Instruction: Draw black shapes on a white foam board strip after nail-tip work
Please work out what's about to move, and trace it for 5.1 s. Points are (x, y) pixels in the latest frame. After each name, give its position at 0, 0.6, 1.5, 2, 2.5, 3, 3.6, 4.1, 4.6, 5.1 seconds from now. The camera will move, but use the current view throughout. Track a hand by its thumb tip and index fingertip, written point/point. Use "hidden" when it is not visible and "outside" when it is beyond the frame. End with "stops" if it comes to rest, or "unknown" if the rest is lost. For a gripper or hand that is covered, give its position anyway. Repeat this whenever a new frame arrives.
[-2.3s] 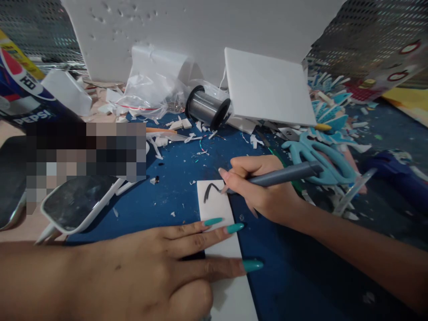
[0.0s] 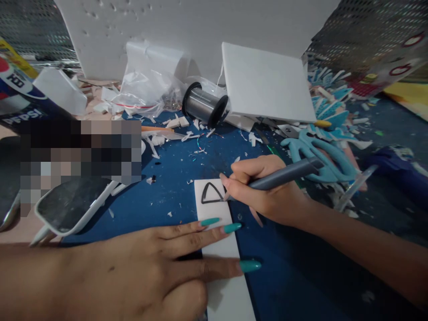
gray-blue marker pen: (274, 179) (260, 186) (265, 181) (264, 184) (263, 182) (264, 177) (269, 180) (269, 176) (268, 172) (259, 176)
left hand: outside/(182, 299) outside/(181, 299) outside/(183, 300) outside/(183, 301) outside/(186, 300) outside/(179, 300) outside/(175, 304) outside/(176, 303) stops
right hand: (224, 180)/(267, 192) (212, 184)/(243, 201) (217, 179)/(252, 195) (218, 178)/(249, 194) (217, 178)/(248, 191) (217, 171)/(247, 188) (220, 180)/(255, 199) (219, 173)/(255, 191) (217, 165)/(249, 186) (213, 171)/(240, 190)

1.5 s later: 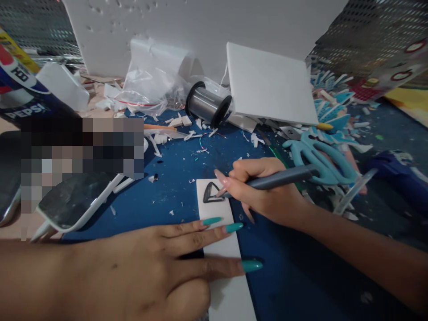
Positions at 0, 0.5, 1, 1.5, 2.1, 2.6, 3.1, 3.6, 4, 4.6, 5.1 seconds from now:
gray-blue marker pen: (269, 182) (268, 185) (267, 183) (269, 178) (273, 181) (273, 177) (273, 174) (264, 177) (262, 180) (259, 183) (255, 187)
left hand: outside/(184, 298) outside/(184, 299) outside/(187, 298) outside/(180, 299) outside/(176, 302) outside/(177, 302) outside/(178, 299) outside/(179, 299) outside/(180, 297) outside/(180, 303) outside/(183, 304)
right hand: (220, 178)/(255, 196) (221, 178)/(253, 195) (220, 178)/(251, 192) (221, 171)/(251, 189) (223, 180)/(259, 199) (223, 173)/(259, 191) (221, 165)/(253, 187) (216, 171)/(244, 190) (215, 174)/(244, 192) (212, 179)/(243, 195) (209, 187)/(243, 200)

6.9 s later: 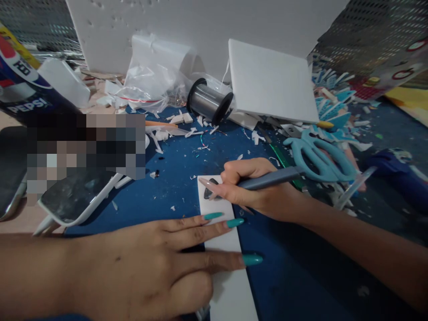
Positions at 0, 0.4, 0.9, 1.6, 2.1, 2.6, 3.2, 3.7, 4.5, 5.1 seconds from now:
gray-blue marker pen: (257, 183) (271, 168) (264, 171) (268, 170) (272, 168) (271, 171) (273, 170) (269, 170) (278, 165) (257, 183)
left hand: outside/(183, 293) outside/(182, 293) outside/(184, 293) outside/(184, 297) outside/(183, 295) outside/(182, 297) outside/(181, 295) outside/(181, 295) outside/(186, 283) outside/(193, 305)
right hand: (211, 186)/(241, 198) (222, 159)/(253, 179) (216, 166)/(245, 184) (219, 163)/(250, 181) (219, 169)/(256, 186) (220, 169)/(253, 193) (224, 168)/(258, 189) (219, 168)/(253, 190) (232, 149)/(260, 174) (208, 182)/(240, 197)

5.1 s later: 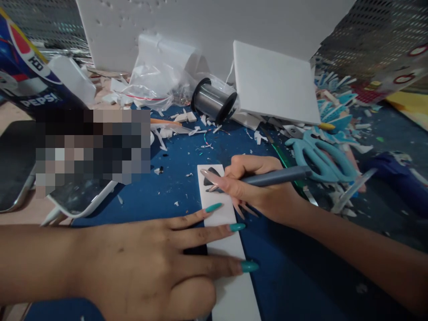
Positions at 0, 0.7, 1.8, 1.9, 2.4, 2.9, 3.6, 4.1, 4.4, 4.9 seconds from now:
gray-blue marker pen: (260, 180) (257, 179) (257, 180) (257, 180) (258, 180) (263, 181) (271, 179) (277, 176) (281, 174) (282, 174)
left hand: outside/(195, 297) outside/(178, 293) outside/(188, 296) outside/(192, 296) outside/(188, 292) outside/(195, 289) outside/(213, 288) (191, 319)/(209, 291) (194, 315)/(209, 290) outside/(203, 292)
right hand: (212, 178)/(243, 194) (210, 178)/(237, 194) (212, 177)/(238, 191) (210, 178)/(238, 192) (212, 179)/(241, 194) (217, 178)/(248, 192) (221, 175)/(255, 190) (227, 172)/(263, 188) (232, 169)/(270, 188) (233, 169)/(269, 189)

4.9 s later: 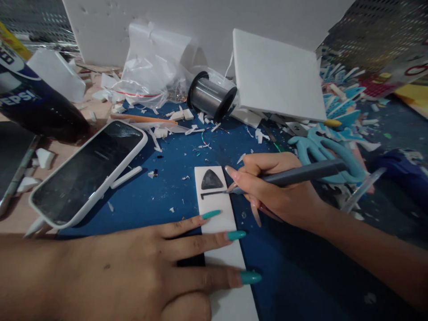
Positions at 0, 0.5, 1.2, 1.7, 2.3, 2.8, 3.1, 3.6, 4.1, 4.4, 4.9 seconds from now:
gray-blue marker pen: (286, 178) (287, 180) (259, 188) (263, 189) (272, 186) (282, 182) (286, 178) (263, 187) (267, 188) (270, 187) (265, 187)
left hand: outside/(200, 306) outside/(198, 305) outside/(192, 307) outside/(196, 308) outside/(209, 299) outside/(208, 299) outside/(206, 301) outside/(199, 304) outside/(202, 305) outside/(197, 301) outside/(192, 308)
right hand: (233, 172)/(272, 196) (231, 171)/(264, 197) (205, 189)/(235, 204) (212, 186)/(240, 204) (219, 184)/(258, 200) (229, 177)/(269, 196) (230, 173)/(269, 194) (209, 185)/(240, 202) (214, 185)/(250, 200) (218, 183)/(256, 198) (213, 185)/(242, 200)

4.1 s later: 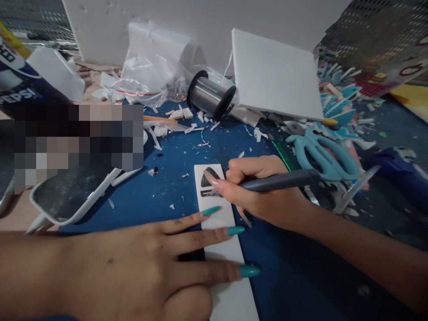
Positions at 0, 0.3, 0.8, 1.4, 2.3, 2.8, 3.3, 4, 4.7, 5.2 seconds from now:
gray-blue marker pen: (265, 185) (268, 183) (263, 184) (269, 180) (278, 177) (279, 174) (279, 173) (262, 186) (261, 188) (260, 189)
left hand: outside/(202, 298) outside/(197, 295) outside/(192, 301) outside/(209, 296) outside/(184, 301) outside/(187, 310) outside/(181, 313) outside/(197, 307) (201, 317)/(205, 314) outside/(199, 309)
right hand: (214, 182)/(249, 196) (217, 180)/(254, 194) (213, 182)/(241, 196) (217, 179)/(251, 195) (229, 172)/(266, 189) (227, 166)/(261, 188) (224, 171)/(255, 177) (213, 182)/(247, 202) (211, 184)/(242, 203) (209, 186)/(242, 205)

